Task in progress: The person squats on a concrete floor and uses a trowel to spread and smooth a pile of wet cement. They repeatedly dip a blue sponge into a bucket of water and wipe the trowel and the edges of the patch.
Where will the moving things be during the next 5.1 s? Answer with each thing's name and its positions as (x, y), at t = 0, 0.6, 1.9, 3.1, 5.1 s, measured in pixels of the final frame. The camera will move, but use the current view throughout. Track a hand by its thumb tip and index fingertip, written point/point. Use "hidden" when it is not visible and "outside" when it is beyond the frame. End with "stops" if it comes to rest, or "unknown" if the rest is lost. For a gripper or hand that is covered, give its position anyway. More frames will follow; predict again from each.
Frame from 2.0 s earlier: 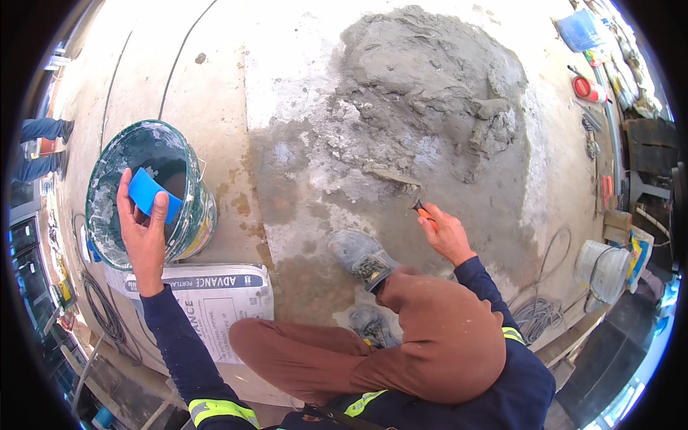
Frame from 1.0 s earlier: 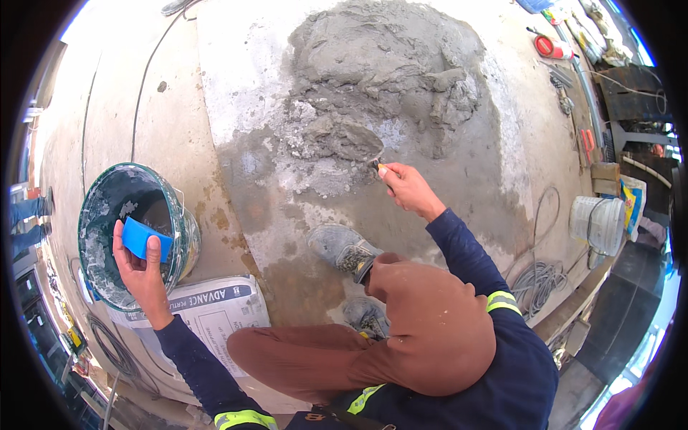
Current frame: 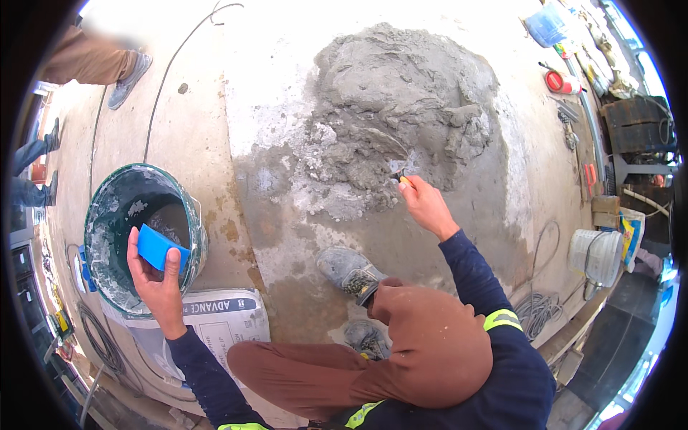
blue sponge: (160, 249) (157, 250) (163, 244) (178, 218) (358, 152)
trowel with orange and black handle: (396, 157) (409, 169) (384, 128) (380, 165) (387, 196)
left hand: (172, 248)/(135, 229) (167, 250)/(131, 232) (178, 246)/(139, 225) (194, 221)/(149, 188) (366, 147)/(364, 132)
right hand: (402, 183)/(406, 179) (417, 199)/(422, 195) (388, 157)/(394, 157) (394, 189)/(397, 186) (404, 223)/(406, 217)

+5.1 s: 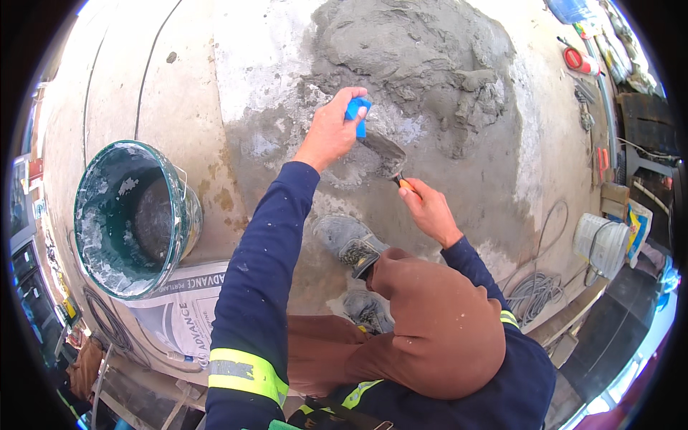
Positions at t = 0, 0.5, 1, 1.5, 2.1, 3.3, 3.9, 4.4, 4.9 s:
blue sponge: (359, 113) (386, 106) (239, 100) (146, 196) (123, 250) (291, 144) (382, 101) (354, 74) (286, 60)
trowel with orange and black handle: (390, 161) (396, 168) (383, 142) (409, 146) (418, 171) (374, 142) (384, 165) (387, 149) (379, 143)
left hand: (368, 107)/(365, 91) (409, 102)/(386, 84) (224, 106)/(216, 70) (166, 209)/(125, 186) (148, 250)/(102, 239) (302, 148)/(291, 126) (388, 88)/(374, 105) (367, 68)/(347, 74) (305, 34)/(315, 69)
right hand: (409, 192)/(411, 185) (403, 182)/(393, 188) (386, 181)/(395, 168) (417, 188)/(423, 178) (426, 208)/(426, 207) (384, 177)/(390, 163) (391, 191)/(397, 174) (402, 195)/(407, 181) (399, 188)/(403, 177)

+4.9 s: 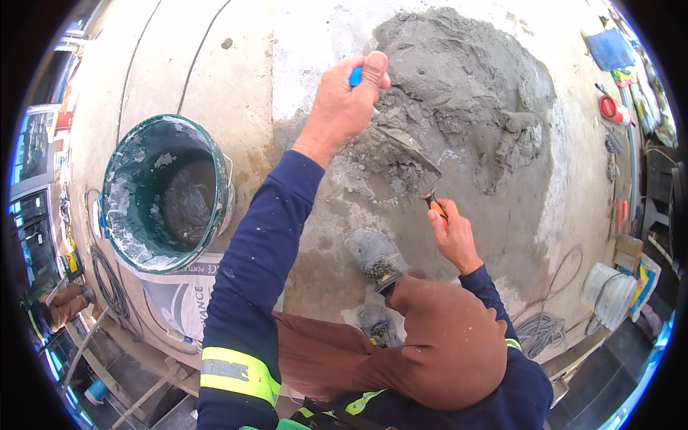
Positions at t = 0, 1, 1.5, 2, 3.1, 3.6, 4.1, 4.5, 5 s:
blue sponge: (356, 76) (173, 234) (180, 229) (182, 227) hidden hidden hidden hidden hidden
trowel with orange and black handle: (420, 168) (421, 180) (441, 186) (428, 173) (485, 183) (458, 190) (467, 186) (467, 189) (474, 211)
left hand: (378, 57)/(379, 90) (194, 225)/(170, 210) (198, 219)/(175, 207) (204, 222)/(175, 199) (201, 219)/(201, 209) (213, 206)/(215, 197) (214, 206)/(215, 198) (214, 202)/(214, 195) (218, 208)/(218, 199)
right hand: (432, 213)/(437, 204) (437, 216)/(438, 210) (448, 216)/(448, 224) (436, 202)/(441, 203) (480, 216)/(484, 215) (474, 213)/(460, 223) (477, 218)/(479, 218) (487, 210)/(476, 221) (493, 234)/(482, 247)

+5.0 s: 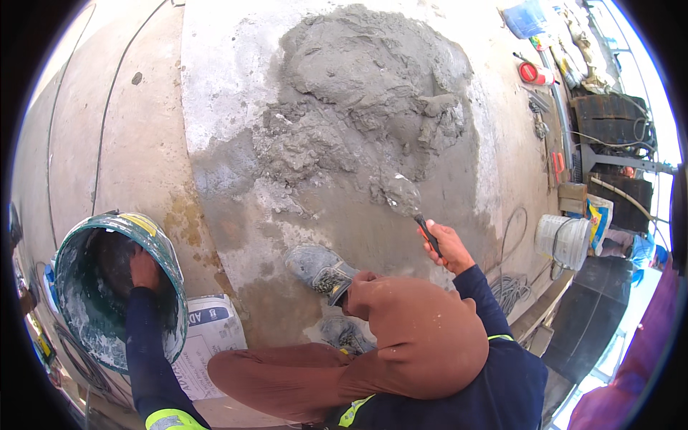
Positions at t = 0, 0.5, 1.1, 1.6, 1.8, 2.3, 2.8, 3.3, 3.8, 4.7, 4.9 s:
blue sponge: hidden hidden hidden (129, 256) (118, 262) (124, 279) (122, 284) stops
trowel with orange and black handle: (405, 201) (372, 188) (350, 145) (364, 159) (355, 162) (353, 157) (350, 178) (330, 171) (357, 158) (352, 176) (353, 164)
left hand: (154, 257)/(151, 247) (157, 259)/(156, 253) (159, 259)/(159, 251) (122, 245)/(126, 243) (127, 246)/(119, 245) (132, 266)/(121, 251) (136, 270)/(102, 250) (138, 272)/(107, 257) stops
right hand: (429, 220)/(421, 234) (380, 208)/(372, 221) (360, 182)/(370, 172) (377, 205)/(384, 192) (370, 208)/(377, 194) (361, 203)/(369, 190) (365, 218)/(369, 214) (352, 210)/(360, 199) (372, 204)/(377, 196) (376, 215)/(382, 206) (366, 209)/(372, 203)

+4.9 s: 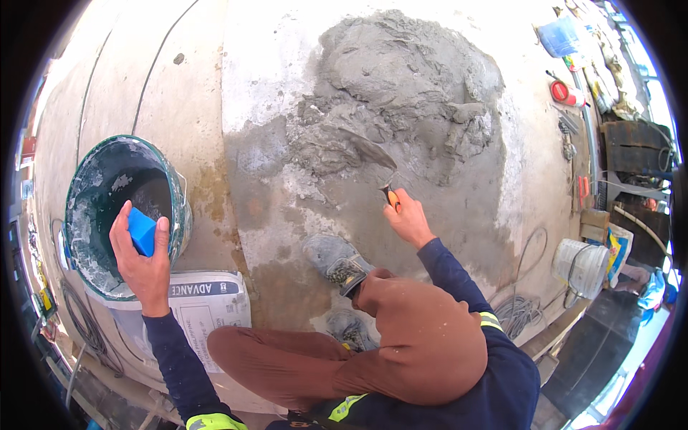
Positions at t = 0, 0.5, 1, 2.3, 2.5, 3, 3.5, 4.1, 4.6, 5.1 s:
trowel with orange and black handle: (380, 161) (392, 157) (399, 155) (361, 209) (355, 225) (326, 211) (327, 179) (349, 180) (306, 253) (344, 202)
right hand: (387, 206)/(394, 201) (395, 204)/(404, 197) (399, 198)/(401, 187) (396, 233)/(399, 228) (390, 237)/(389, 226) (358, 222)/(360, 214) (353, 195)/(358, 189) (380, 191)/(371, 202) (339, 263)/(342, 253) (376, 218)/(379, 222)

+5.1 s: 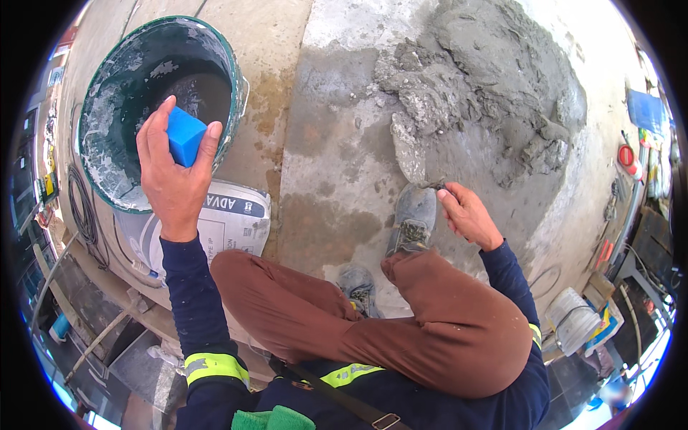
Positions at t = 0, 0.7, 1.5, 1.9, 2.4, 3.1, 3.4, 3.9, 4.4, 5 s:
blue sponge: (185, 137) (187, 138) (201, 130) hidden hidden hidden hidden hidden (199, 110) (193, 122)
trowel with orange and black handle: (414, 163) (368, 124) (355, 151) (365, 118) (420, 119) (439, 127) (437, 127) (435, 132) (427, 132) (419, 146)
left hand: (213, 123)/(174, 96) (217, 130)/(180, 102) (198, 141)/(209, 111) (209, 122)/(220, 102) (210, 119)/(212, 111) (217, 129)/(217, 119) (217, 130)/(218, 118) (225, 122)/(230, 106) (198, 118)/(203, 95) (193, 123)/(203, 102)
right hand: (441, 194)/(439, 198) (393, 147)/(393, 156) (374, 183)/(371, 180) (367, 140)/(366, 147) (434, 141)/(428, 150) (449, 150)/(440, 160) (448, 149)/(439, 157) (438, 153)/(436, 163) (435, 166)/(427, 158) (432, 188)/(429, 179)

